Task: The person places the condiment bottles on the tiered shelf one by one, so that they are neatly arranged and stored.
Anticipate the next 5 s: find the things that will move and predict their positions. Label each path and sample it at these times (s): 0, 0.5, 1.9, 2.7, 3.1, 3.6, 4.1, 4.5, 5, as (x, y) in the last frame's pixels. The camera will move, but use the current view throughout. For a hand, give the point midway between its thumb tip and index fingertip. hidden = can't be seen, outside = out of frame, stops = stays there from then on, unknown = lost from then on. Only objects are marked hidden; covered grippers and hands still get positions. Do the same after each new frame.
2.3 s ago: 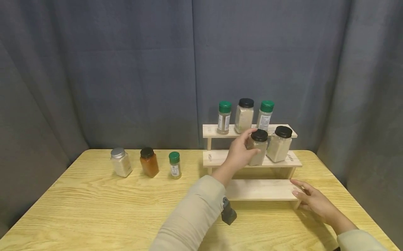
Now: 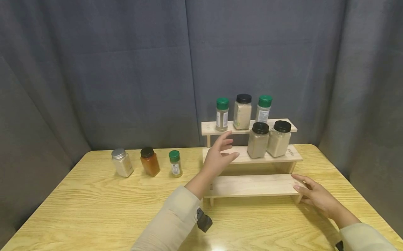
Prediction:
small green-capped spice bottle: (176, 164) (176, 164) (176, 164) (176, 163) (176, 164) (175, 164) (174, 163) (175, 157) (185, 151)
left hand: (234, 141) (213, 143) (173, 154) (178, 154) (178, 155) (178, 155) (176, 154) (177, 148) (185, 143)

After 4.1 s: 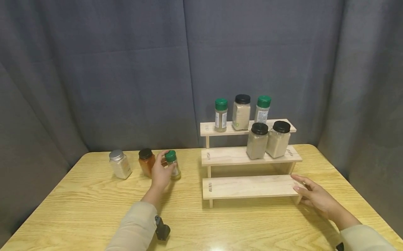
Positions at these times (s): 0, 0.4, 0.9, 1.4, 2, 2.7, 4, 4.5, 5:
small green-capped spice bottle: (173, 165) (174, 159) (184, 152) (194, 150) (207, 148) (217, 147) (228, 143) stops
left hand: (175, 155) (175, 150) (184, 144) (193, 142) (206, 140) (217, 138) (229, 135) (227, 133) (216, 134)

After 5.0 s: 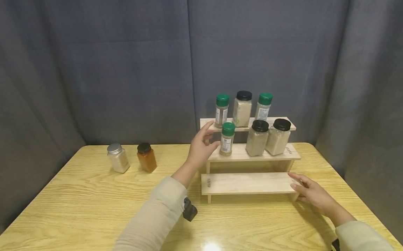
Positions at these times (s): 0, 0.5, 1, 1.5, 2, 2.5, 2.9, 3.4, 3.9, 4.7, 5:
left hand: (216, 130) (202, 132) (183, 135) (166, 143) (151, 147) (149, 150) stops

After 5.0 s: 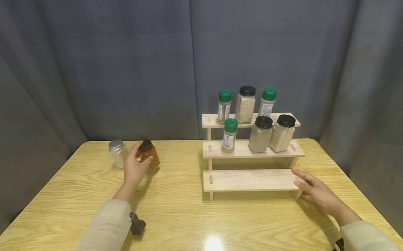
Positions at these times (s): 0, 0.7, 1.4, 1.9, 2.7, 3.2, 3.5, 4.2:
black-lidded jar of red-orange powder: (149, 155) (167, 156) (182, 159) (196, 160) (228, 163) (246, 165) (254, 167) (269, 170)
left hand: (152, 148) (167, 149) (181, 151) (195, 152) (225, 154) (243, 157) (251, 157) (268, 160)

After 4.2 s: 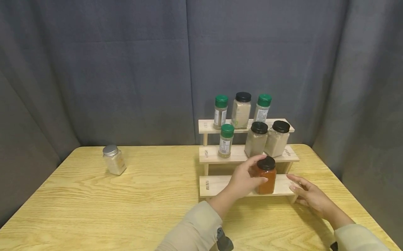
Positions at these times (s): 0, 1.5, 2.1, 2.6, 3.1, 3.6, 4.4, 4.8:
black-lidded jar of red-orange powder: (265, 175) (278, 174) stops
left hand: (264, 165) (277, 165) (254, 161) (223, 164) (197, 164) (170, 166) (136, 162) (127, 159)

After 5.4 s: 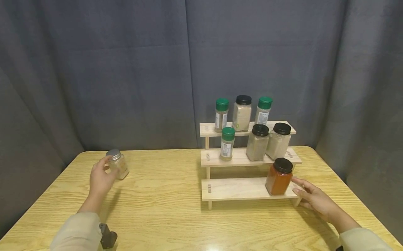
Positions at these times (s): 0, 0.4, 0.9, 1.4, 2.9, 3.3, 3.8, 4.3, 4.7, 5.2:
silver-lidded jar of white powder: (117, 164) (117, 164) (118, 164) (117, 164) (122, 164) (124, 166) (132, 165) (137, 167) (147, 168) (161, 169)
left hand: (120, 160) (118, 158) (119, 156) (120, 156) (124, 157) (128, 158) (134, 157) (140, 158) (149, 159) (161, 161)

